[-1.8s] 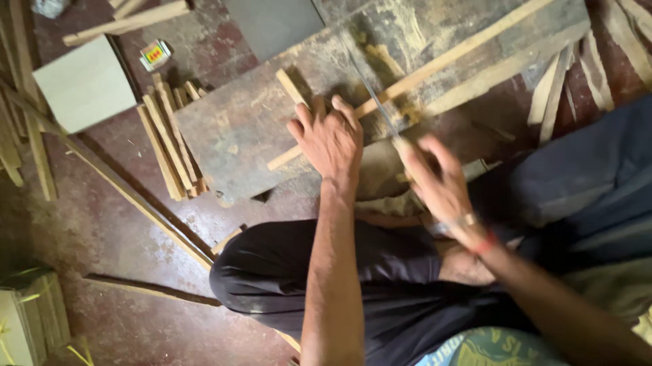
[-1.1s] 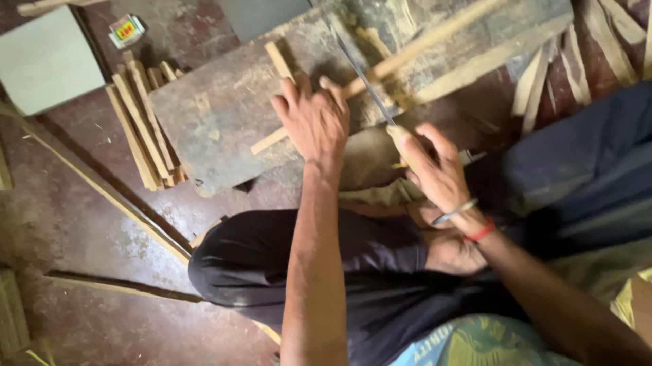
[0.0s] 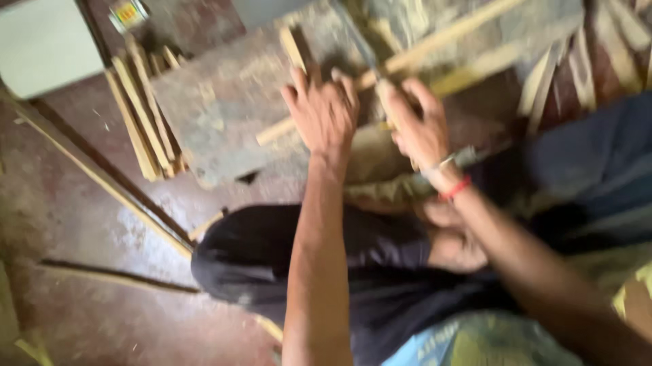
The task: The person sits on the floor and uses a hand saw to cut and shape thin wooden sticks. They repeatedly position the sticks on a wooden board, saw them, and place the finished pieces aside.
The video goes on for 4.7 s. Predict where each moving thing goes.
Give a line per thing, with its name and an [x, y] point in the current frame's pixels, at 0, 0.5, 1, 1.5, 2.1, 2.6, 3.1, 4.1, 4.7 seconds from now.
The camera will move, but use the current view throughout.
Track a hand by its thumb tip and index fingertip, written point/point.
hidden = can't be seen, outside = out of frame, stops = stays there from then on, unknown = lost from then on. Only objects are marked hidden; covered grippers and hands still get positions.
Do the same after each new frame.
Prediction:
hand saw with wooden handle: [377, 76] [404, 112] [383, 108] [400, 124] [377, 79] [400, 101] [404, 107] [409, 121] [412, 123]
long pale wooden stick: [443, 39] [483, 36] [425, 1] [473, 26] [472, 17] [480, 13] outside [435, 16] [447, 19]
left hand: [345, 74]/[336, 92] [352, 62]/[342, 92] [337, 54]/[332, 78] [348, 59]/[337, 76] [349, 48]/[335, 75] [342, 54]/[339, 72] [343, 53]/[337, 87] [357, 63]/[335, 56] [351, 88]/[351, 67]
right hand: [399, 106]/[400, 118] [409, 119]/[406, 114] [401, 137]/[410, 144] [397, 108]/[392, 105] [392, 98]/[389, 103] [416, 123]/[416, 130] [415, 123]/[414, 134] [425, 147]/[422, 146] [428, 150]/[428, 140]

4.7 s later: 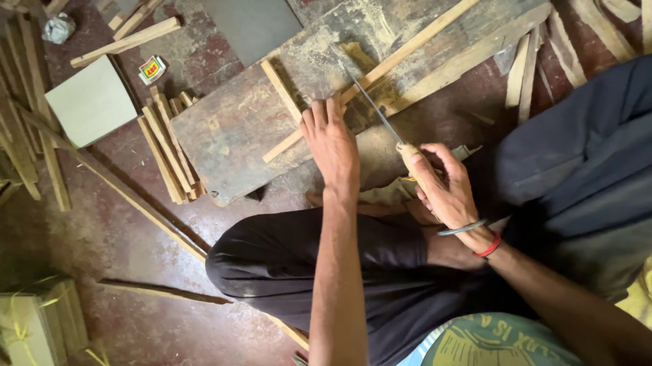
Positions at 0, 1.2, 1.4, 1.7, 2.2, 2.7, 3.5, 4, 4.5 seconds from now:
hand saw with wooden handle: [397, 139] [387, 130] [369, 104] [383, 124] [356, 91] [387, 130] [390, 125] [442, 132] [418, 144]
long pale wooden stick: [413, 45] [403, 54] [405, 56] [422, 60] [398, 64] [427, 48] [395, 43] [398, 51] [392, 49]
left hand: [339, 115]/[335, 98] [341, 111]/[333, 100] [338, 114]/[332, 99] [343, 119]/[332, 98] [355, 119]/[340, 108] [343, 109]/[335, 97] [331, 108]/[323, 99] [325, 121]/[321, 105] [326, 118]/[315, 103]
right hand: [415, 162]/[416, 153] [407, 154]/[408, 147] [384, 128]/[387, 122] [383, 125]/[381, 124] [380, 120]/[383, 115] [397, 138]/[399, 132] [412, 144]/[414, 141] [464, 154]/[459, 155] [444, 164]/[440, 163]

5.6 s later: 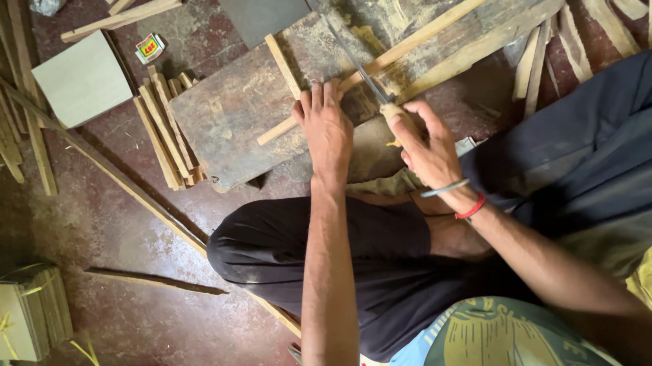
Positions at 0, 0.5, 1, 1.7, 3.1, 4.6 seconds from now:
hand saw with wooden handle: [383, 100] [387, 115] [385, 112] [386, 112] [395, 110] [409, 133]
long pale wooden stick: [423, 35] [429, 36] [410, 36] [406, 41] [408, 41] [448, 53]
left hand: [330, 106]/[332, 81] [342, 93]/[337, 92] [340, 93]/[336, 90] [332, 95]/[333, 88] [350, 92]/[344, 89] [359, 103]/[347, 92]
right hand: [394, 122]/[398, 121] [399, 138]/[408, 138] [395, 137]/[405, 142] [397, 131]/[401, 136] [412, 139]/[415, 141] [407, 129]/[409, 126]

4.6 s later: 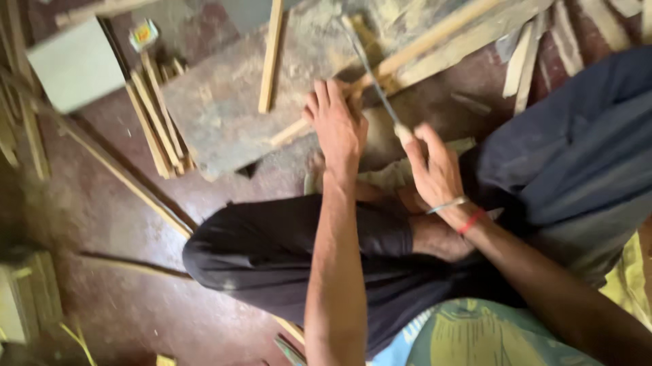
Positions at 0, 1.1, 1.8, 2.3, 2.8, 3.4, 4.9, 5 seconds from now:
hand saw with wooden handle: [395, 120] [391, 114] [433, 103] [428, 114] [516, 26] outside hidden outside
long pale wooden stick: [438, 36] [425, 50] [470, 10] outside outside outside hidden outside
short wooden template stick: [271, 54] [271, 54] [271, 54] [271, 54] [271, 54] [258, 52] [258, 41] [247, 42]
short sawn wooden piece: hidden hidden [299, 114] [111, 95] [111, 105] [110, 116] stops
left hand: [347, 88]/[335, 76] [375, 104]/[335, 68] [327, 93]/[318, 85] [119, 107]/[104, 93] [200, 131]/[183, 113] [258, 100]/[235, 98] [256, 96]/[241, 83] [246, 99]/[230, 87]
right hand: [393, 116]/[396, 112] [402, 133]/[403, 122] [448, 130]/[448, 131] [440, 135]/[440, 136] [500, 76]/[531, 50] outside unknown

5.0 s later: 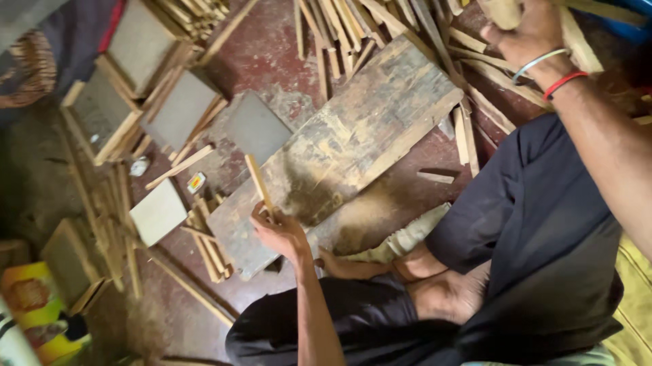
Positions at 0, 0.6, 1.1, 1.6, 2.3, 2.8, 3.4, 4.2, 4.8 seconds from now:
hand saw with wooden handle: [499, 10] [452, 29] outside outside outside [465, 71] [428, 224] [425, 213] [414, 162]
long pale wooden stick: [601, 10] outside outside outside outside outside hidden hidden hidden
short wooden template stick: [260, 187] [249, 183] [250, 185] [252, 179] [251, 181] [249, 179] [188, 167] [173, 202] [208, 189]
long dark-edged wooden stick: hidden hidden outside outside outside [374, 0] [303, 167] [295, 198] [275, 219]
left hand: [275, 213]/[264, 207] [267, 213]/[263, 215] [266, 214]/[260, 216] [264, 220]/[258, 221] [268, 215]/[261, 215] [275, 206]/[263, 201] [244, 169]/[234, 157] [222, 192]/[217, 181] [263, 197]/[242, 184]
right hand: [489, 30]/[505, 12] [457, 60]/[473, 31] [448, 7]/outside outside [459, 3]/outside [443, 113]/[436, 102] [422, 260]/[417, 256] [422, 249]/[418, 245] [396, 206]/[386, 180]

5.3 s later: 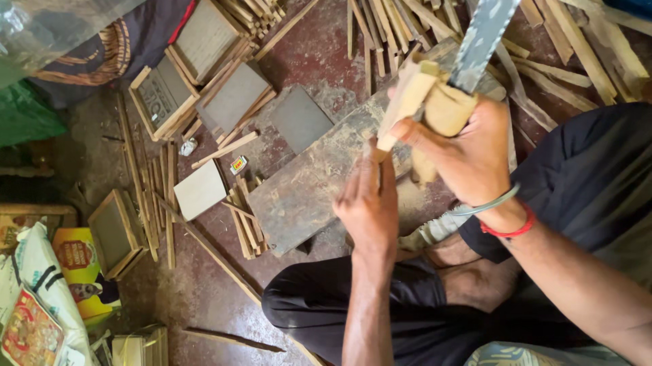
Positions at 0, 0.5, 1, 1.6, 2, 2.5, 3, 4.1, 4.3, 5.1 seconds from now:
hand saw with wooden handle: [461, 81] [469, 58] [423, 36] [392, 56] [390, 56] [384, 55] [341, 132] [374, 134] [385, 123] [392, 103]
short wooden template stick: [410, 102] [431, 77] [386, 83] [360, 98] [357, 98] [355, 98] [269, 140] [354, 160] [365, 156] [364, 140]
long dark-edged wooden stick: [392, 127] [404, 102] [387, 150] [377, 167] [376, 166] [377, 167] [339, 166] [414, 102] [435, 89] [427, 75]
left hand: [381, 158]/[369, 140] [408, 164]/[395, 137] [398, 122]/[389, 105] [387, 143]/[377, 126] [388, 147]/[376, 128] [383, 143]/[373, 128] [308, 152]/[304, 140] [351, 168]/[335, 154] [363, 166]/[352, 150] [362, 143]/[364, 135]
right hand: [394, 127]/[402, 91] [432, 86]/[410, 55] [375, 64]/[382, 35] [356, 102]/[354, 76] [353, 100]/[352, 77] [351, 101]/[349, 79] [353, 162]/[362, 161] [393, 146]/[384, 128] [397, 142]/[390, 119] [397, 121]/[400, 100]

